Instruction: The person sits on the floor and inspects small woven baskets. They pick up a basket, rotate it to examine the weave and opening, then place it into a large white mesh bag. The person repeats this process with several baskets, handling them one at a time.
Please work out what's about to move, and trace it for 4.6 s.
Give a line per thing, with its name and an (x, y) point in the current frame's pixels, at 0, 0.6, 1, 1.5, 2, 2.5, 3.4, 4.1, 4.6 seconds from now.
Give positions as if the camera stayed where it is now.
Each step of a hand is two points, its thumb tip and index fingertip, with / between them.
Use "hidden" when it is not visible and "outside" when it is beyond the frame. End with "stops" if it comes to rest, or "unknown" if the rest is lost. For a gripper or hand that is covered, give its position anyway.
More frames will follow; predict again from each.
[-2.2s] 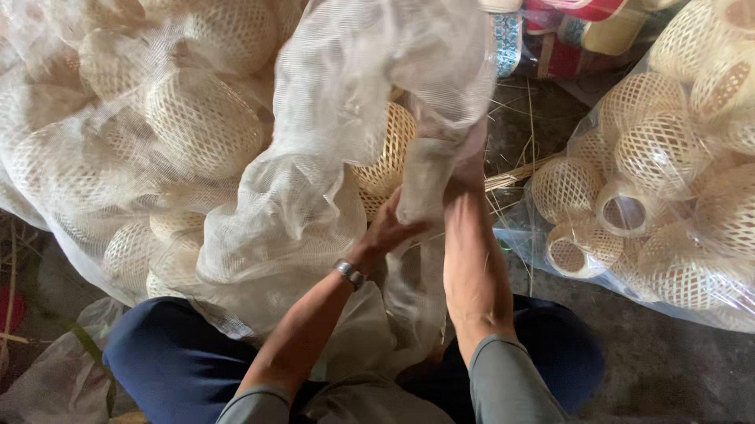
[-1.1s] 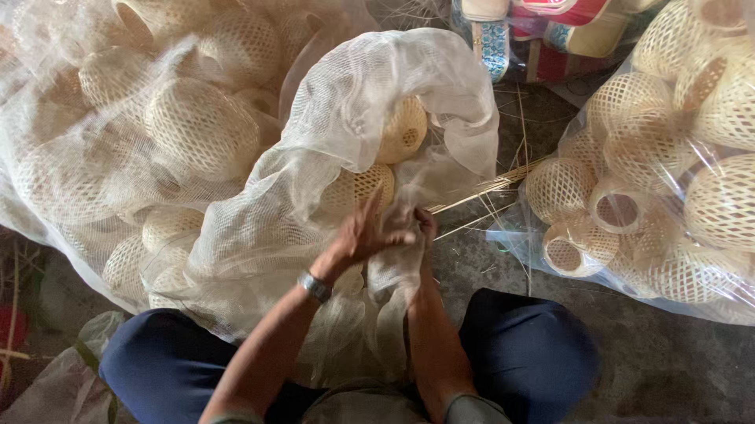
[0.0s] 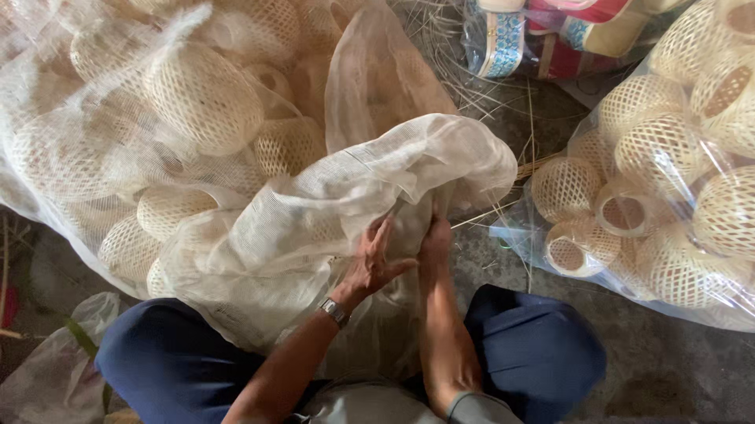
white mesh bag: (336, 224) (327, 206) (323, 201) (331, 210) (324, 211) (337, 225) (327, 231) (333, 255) (347, 279)
left hand: (412, 267)/(388, 219) (379, 200)/(359, 169) (391, 230)/(382, 201) (390, 260)/(369, 234) (366, 247)/(352, 231) (341, 278)/(334, 265) (332, 342)/(304, 319) (266, 259)/(243, 258) (288, 328)/(263, 321)
right hand: (428, 205)/(415, 201) (419, 202)/(418, 214) (395, 208)/(363, 203) (416, 215)/(397, 207) (385, 221)/(357, 223) (394, 214)/(366, 205) (351, 222)/(332, 219) (302, 283)/(295, 284) (311, 325)/(314, 317)

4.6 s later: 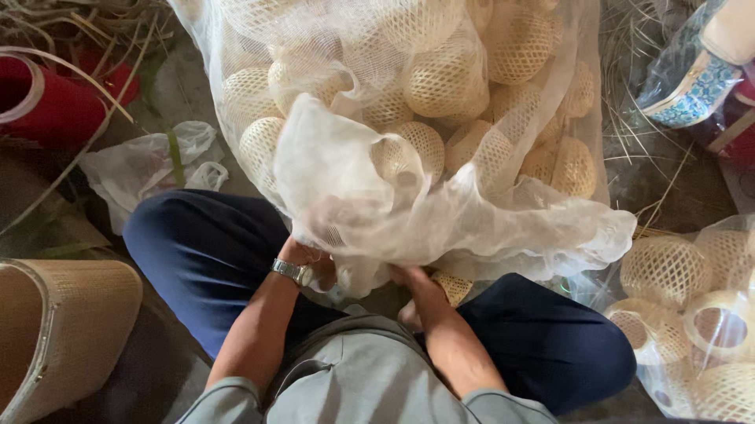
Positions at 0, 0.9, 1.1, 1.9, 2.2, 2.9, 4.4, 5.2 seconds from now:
white mesh bag: (425, 218) (419, 213) (421, 222) (420, 213) (419, 211) (406, 225) (430, 210) (432, 216)
left hand: (356, 226)/(337, 208) (303, 260)/(301, 240) (234, 223)/(243, 215) (303, 200)/(327, 166) (310, 204)/(323, 196) (217, 111)/(194, 85) (389, 106)/(378, 127) (427, 117)/(404, 124)
right hand: (373, 236)/(376, 232) (502, 130)/(492, 137) (500, 155)/(508, 163) (456, 158)/(453, 172) (455, 144)/(456, 151) (351, 217)/(344, 231) (419, 168)/(446, 111) (454, 180)/(504, 120)

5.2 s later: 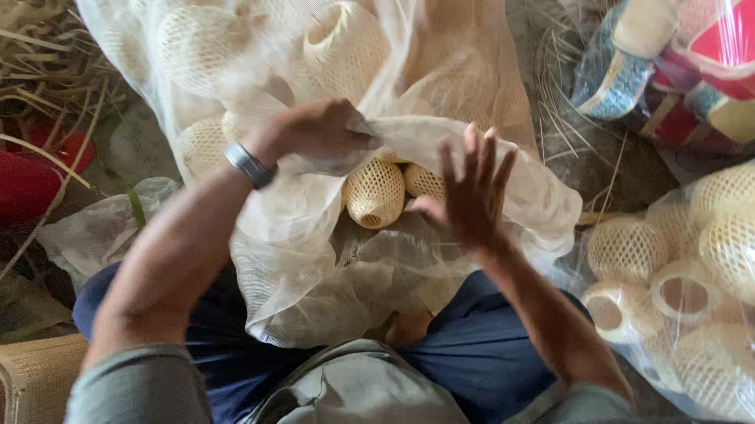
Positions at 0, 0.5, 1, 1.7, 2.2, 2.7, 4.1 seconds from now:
white mesh bag: (395, 236) (387, 215) (385, 200) (379, 194) (386, 201) (374, 198) (383, 198)
left hand: (374, 145)/(353, 153) (445, 121)/(489, 86) (411, 35)/(395, 31) (483, 87)/(485, 74) unknown
right hand: (409, 199)/(443, 139) (495, 98)/(483, 110) (482, 146)/(531, 111) (514, 102)/(510, 101) (598, 104)/(622, 77) (560, 132)/(571, 130) (270, 236)/(272, 223)

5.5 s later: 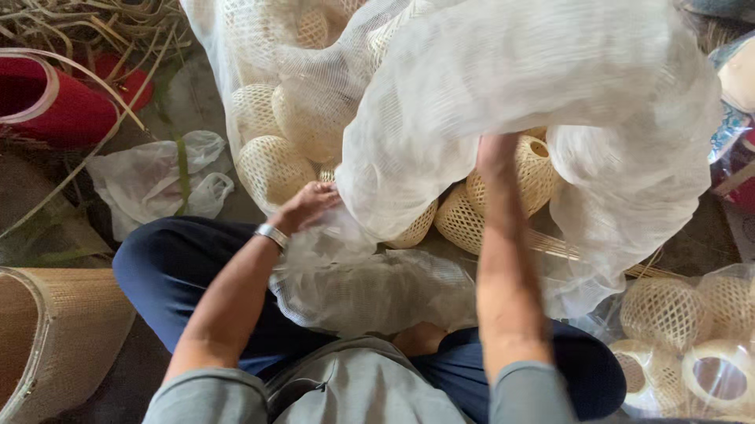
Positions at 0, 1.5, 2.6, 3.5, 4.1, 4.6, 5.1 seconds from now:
white mesh bag: (495, 165) (405, 180) (419, 169) (435, 133) (436, 123) (443, 122) (438, 114)
left hand: (343, 208)/(354, 192) (263, 147)/(270, 123) (488, 81)/(534, 57) (579, 25)/outside outside outside outside
right hand: (484, 95)/(511, 64) (459, 257)/(460, 202) (534, 101)/(523, 94) (630, 59)/(614, 56) (555, 201)/(648, 160) (588, 172)/(631, 167) (627, 106)/(662, 107)

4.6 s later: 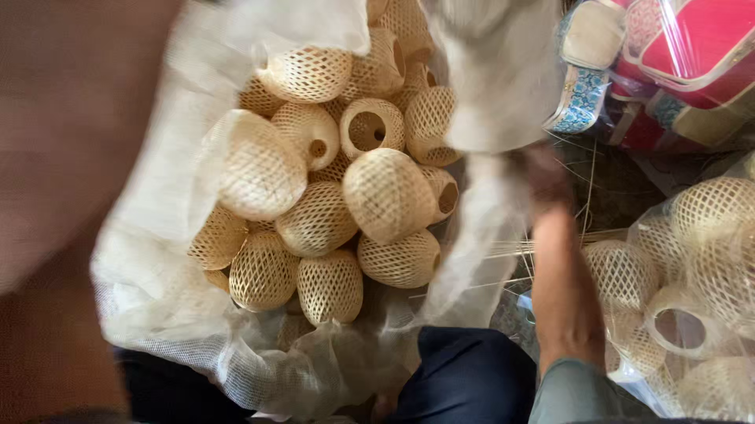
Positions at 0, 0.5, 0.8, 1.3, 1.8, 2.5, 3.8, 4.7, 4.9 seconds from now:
white mesh bag: (319, 200) (306, 201) (309, 194) (296, 201) (294, 193) (303, 214) (325, 252) (314, 249) (318, 243)
left hand: (352, 60)/(344, 48) (334, 64)/(325, 38) (328, 55)/(316, 18) (381, 127)/(347, 39) (445, 306)/(424, 250) (448, 257)/(452, 248) (274, 335)/(290, 328) (282, 363)/(273, 337) (279, 349)/(277, 340)
right hand: (478, 180)/(512, 160) (480, 116)/(509, 105) (460, 226)/(504, 188) (498, 191)/(479, 183) (498, 174)/(481, 164) (470, 274)/(445, 296) (356, 315)/(360, 292) (302, 372)/(279, 330) (300, 351)/(302, 340)

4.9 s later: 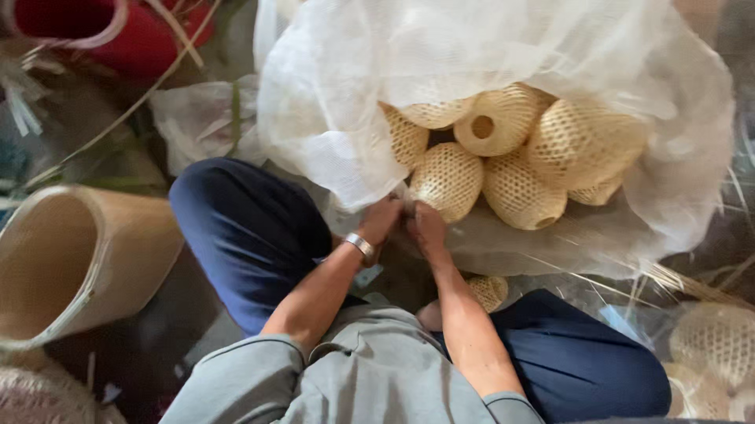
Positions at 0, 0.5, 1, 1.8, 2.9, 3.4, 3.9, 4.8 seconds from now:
white mesh bag: (490, 135) (491, 128) (488, 119) (479, 114) (497, 101) (483, 115) stops
large pale woven bamboo basket: (434, 104) (434, 104) (434, 104) (434, 104) (434, 104) (438, 86) (467, 103) (578, 166)
left hand: (404, 200)/(404, 194) (387, 141)/(347, 140) (359, 167)/(331, 155) (378, 133)/(295, 92) (307, 110)/(275, 65) (421, 37)/(435, 10) (464, 32)/(467, 35) (514, 115)/(550, 107)
right hand: (409, 217)/(414, 210) (379, 232)/(382, 216) (393, 103)/(387, 99) (420, 45)/(419, 58) outside (459, 122)/(468, 127) (514, 150)/(498, 143) (701, 294)/(727, 257)

